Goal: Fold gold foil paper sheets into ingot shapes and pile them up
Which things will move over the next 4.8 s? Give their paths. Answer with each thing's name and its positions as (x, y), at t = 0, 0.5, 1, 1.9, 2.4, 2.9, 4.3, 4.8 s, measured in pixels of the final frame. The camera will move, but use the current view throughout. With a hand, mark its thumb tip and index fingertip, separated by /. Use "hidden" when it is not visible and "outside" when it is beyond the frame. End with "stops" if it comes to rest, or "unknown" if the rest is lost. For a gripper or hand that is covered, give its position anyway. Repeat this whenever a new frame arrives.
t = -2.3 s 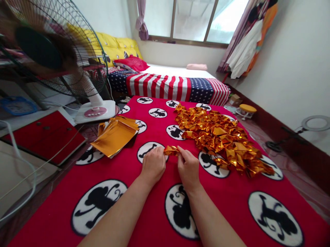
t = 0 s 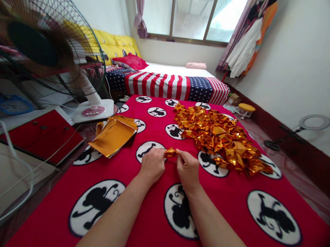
left hand: (163, 155)/(165, 157) (162, 156)/(165, 158) (163, 156)/(165, 158) (163, 157)/(165, 159) (164, 154)/(165, 159) (163, 151)/(164, 155) stops
right hand: (180, 154)/(174, 151) (180, 156)/(173, 152) (180, 156)/(172, 152) (178, 156)/(171, 153) (178, 155)/(172, 153) (176, 154)/(176, 155) (175, 155)/(173, 158) (175, 155)/(173, 159)

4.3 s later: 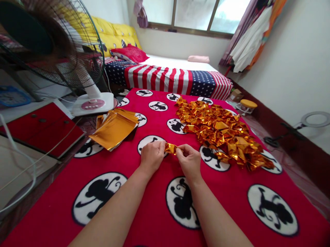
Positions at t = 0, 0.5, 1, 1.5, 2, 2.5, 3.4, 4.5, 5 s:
folded gold foil ingot: (171, 148) (171, 148) (172, 148) (172, 148) (172, 146) (173, 142) (173, 145) (172, 144) (175, 139)
left hand: (164, 142)/(164, 149) (164, 143)/(164, 150) (165, 143)/(164, 149) (165, 143)/(164, 149) (165, 141)/(165, 148) (163, 140)/(163, 140) (167, 145)/(166, 151) (166, 141)/(165, 147) (170, 145)/(170, 137)
right hand: (177, 149)/(175, 152) (177, 149)/(176, 153) (177, 148)/(176, 152) (178, 147)/(177, 151) (178, 146)/(177, 149) (183, 141)/(180, 142) (181, 143)/(178, 143) (179, 145)/(177, 146) (183, 142)/(184, 140)

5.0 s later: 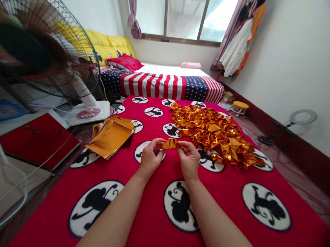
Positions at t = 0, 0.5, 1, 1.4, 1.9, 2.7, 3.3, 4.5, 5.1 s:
folded gold foil ingot: (170, 143) (184, 138) (177, 143) (172, 146) (168, 149) (169, 145) (168, 146) (170, 149) (170, 151)
left hand: (165, 150)/(165, 142) (170, 153)/(171, 150) (163, 146)/(162, 141) (164, 148)/(160, 152) (162, 148)/(161, 153) (161, 148)/(163, 150) (161, 148)/(163, 151) (163, 149)/(164, 155) (165, 148)/(163, 159)
right hand: (178, 146)/(179, 144) (180, 147)/(181, 146) (181, 145)/(180, 144) (181, 146)/(177, 144) (176, 148)/(173, 147) (176, 149)/(171, 147) (175, 150)/(170, 147) (177, 150)/(173, 148) (176, 149)/(174, 154)

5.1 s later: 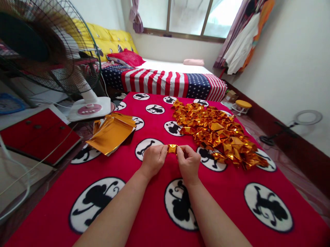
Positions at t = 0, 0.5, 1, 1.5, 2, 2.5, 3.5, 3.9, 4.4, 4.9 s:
folded gold foil ingot: (172, 149) (172, 148) (172, 148) (172, 148) (171, 147) (169, 147) (173, 148) (167, 148) (180, 139) (190, 135)
left hand: (166, 146)/(165, 157) (167, 144)/(161, 155) (167, 145)/(161, 156) (165, 145)/(158, 154) (164, 142)/(158, 153) (163, 144)/(156, 150) (166, 140)/(165, 145) (163, 142)/(161, 142) (170, 138)/(170, 139) (179, 136)/(182, 137)
right hand: (178, 147)/(176, 153) (178, 146)/(177, 149) (177, 146)/(177, 150) (181, 143)/(180, 150) (183, 142)/(181, 150) (182, 144)/(181, 138) (182, 143)/(181, 147) (177, 148)/(174, 148) (207, 143)/(206, 140) (208, 142)/(205, 140)

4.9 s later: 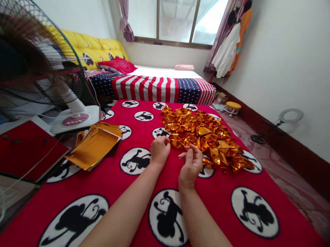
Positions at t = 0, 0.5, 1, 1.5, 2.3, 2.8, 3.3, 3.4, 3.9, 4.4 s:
gold foil sheet with white back: (94, 148) (94, 148) (94, 148) (97, 143) (132, 150) (152, 171) (148, 169) (149, 164) (151, 164) (154, 164)
left hand: (166, 143)/(169, 144) (170, 142)/(170, 142) (146, 144)/(150, 140) (108, 147)/(105, 139) (125, 142)/(129, 143) (150, 156)/(144, 143) (146, 155)/(147, 149) (142, 152)/(143, 145) (150, 173)/(157, 162) (150, 163)/(148, 162)
right hand: (191, 149)/(190, 146) (177, 147)/(176, 146) (174, 149)/(175, 144) (172, 150)/(172, 147) (165, 152)/(162, 148) (154, 162)/(155, 155) (156, 163)/(151, 159) (158, 161)/(152, 161) (157, 168)/(151, 165) (162, 161)/(164, 162)

